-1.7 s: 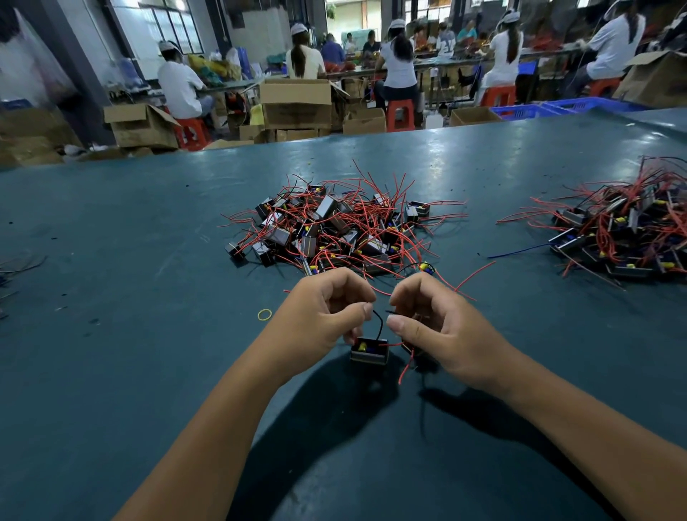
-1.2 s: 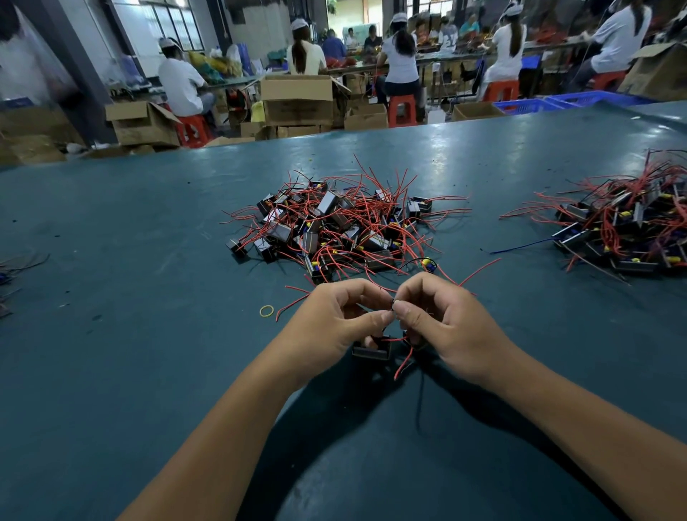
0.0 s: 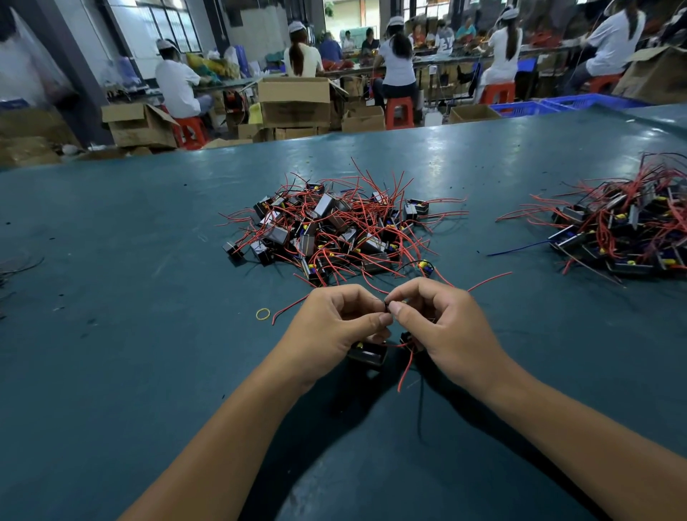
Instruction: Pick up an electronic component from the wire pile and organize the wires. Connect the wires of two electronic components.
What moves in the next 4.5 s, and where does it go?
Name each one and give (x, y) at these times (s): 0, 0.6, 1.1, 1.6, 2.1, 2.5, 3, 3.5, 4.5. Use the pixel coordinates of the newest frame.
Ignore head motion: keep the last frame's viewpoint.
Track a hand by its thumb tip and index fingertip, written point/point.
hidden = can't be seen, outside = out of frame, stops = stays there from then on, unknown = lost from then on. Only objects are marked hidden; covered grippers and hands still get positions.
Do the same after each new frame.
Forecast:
small black box component with red and black wires: (367, 353) (372, 358) (372, 357) (370, 356) (385, 359) (377, 354) (382, 353) stops
small black box component with red and black wires: (411, 342) (421, 364) (421, 365) (417, 359) hidden hidden hidden hidden hidden
left hand: (389, 318)/(383, 318) (382, 324)/(390, 322) (377, 314)/(380, 317) (374, 309)/(384, 309) (391, 329)/(385, 340) (386, 327)/(378, 325) (388, 313)/(373, 335) (388, 314)/(387, 318) (395, 309)/(386, 328)
right hand: (390, 305)/(388, 309) (390, 312)/(394, 316) (387, 318)/(391, 321) (392, 315)/(392, 319) (390, 322)/(393, 323) (391, 320)/(393, 321) (396, 313)/(398, 317) stops

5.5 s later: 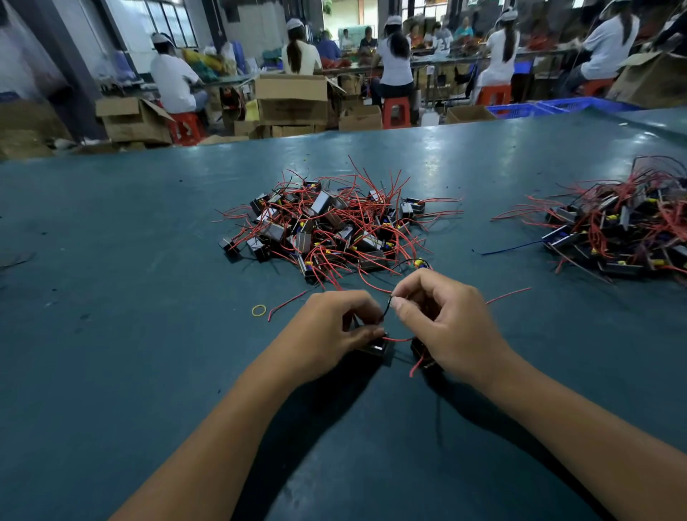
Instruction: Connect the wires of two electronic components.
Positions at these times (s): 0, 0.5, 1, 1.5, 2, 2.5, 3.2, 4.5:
small black box component with red and black wires: (376, 348) (352, 326) hidden hidden hidden hidden hidden (365, 336)
small black box component with red and black wires: (423, 353) (433, 337) (433, 337) (425, 333) hidden hidden hidden hidden
left hand: (382, 331)/(381, 319) (373, 320)/(373, 309) (385, 317)/(391, 313) (373, 313)/(375, 328) (378, 316)/(385, 318) (377, 310)/(383, 314) (387, 310)/(376, 308) (370, 309)/(383, 292)
right hand: (392, 302)/(397, 306) (440, 265)/(421, 263) (393, 350)/(390, 339) (402, 299)/(398, 305) (393, 304)/(389, 310) (391, 301)/(390, 307) (386, 301)/(389, 309) (381, 317)/(387, 324)

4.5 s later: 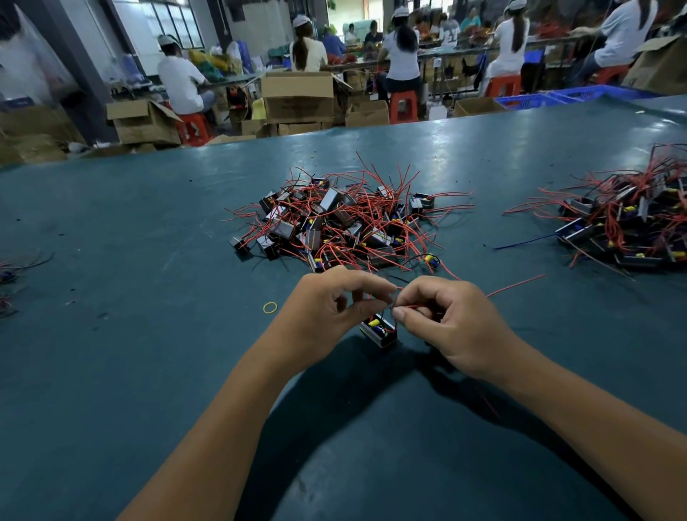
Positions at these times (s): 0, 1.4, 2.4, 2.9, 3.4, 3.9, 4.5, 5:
small black box component with red and black wires: (378, 331) (385, 331) (394, 333) stops
small black box component with red and black wires: hidden (446, 316) (447, 314) (448, 313) hidden hidden hidden (436, 332)
left hand: (383, 304)/(396, 287) (393, 308)/(394, 302) (393, 301)/(390, 322) (398, 310)/(395, 298) (395, 314)/(389, 312) (385, 322)/(378, 329) (380, 306)/(388, 315) (405, 306)/(401, 310)
right hand: (394, 311)/(400, 318) (402, 313)/(402, 315) (403, 313)/(405, 315) (408, 309)/(408, 313) (400, 318)/(402, 321) (394, 322)/(398, 322) (399, 310)/(401, 313) (404, 293)/(408, 299)

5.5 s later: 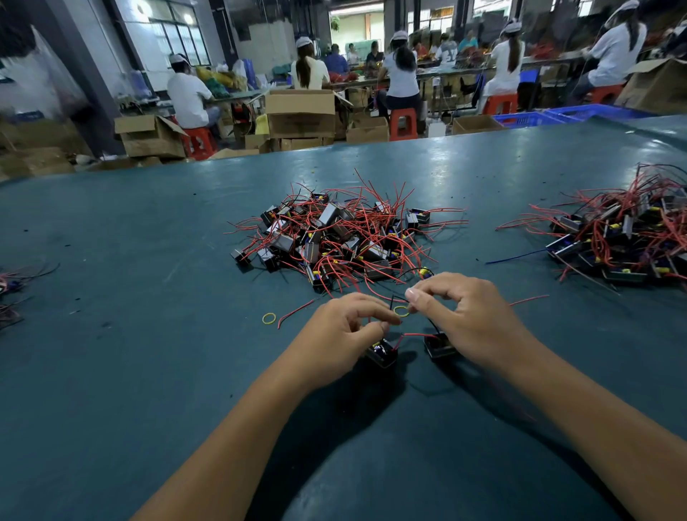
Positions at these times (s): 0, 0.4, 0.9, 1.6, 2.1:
small black box component with red and black wires: (381, 353) (364, 347) (372, 312) (407, 316) (490, 274)
small black box component with red and black wires: (440, 346) (445, 323) (435, 311) (429, 314) (504, 278)
left hand: (382, 322)/(397, 324) (352, 323)/(383, 312) (380, 320)/(378, 302) (395, 322)/(404, 319) (365, 305)/(368, 307)
right hand: (407, 291)/(408, 310) (435, 288)/(416, 289) (412, 318)/(428, 312) (401, 303)/(414, 306) (484, 264)/(501, 274)

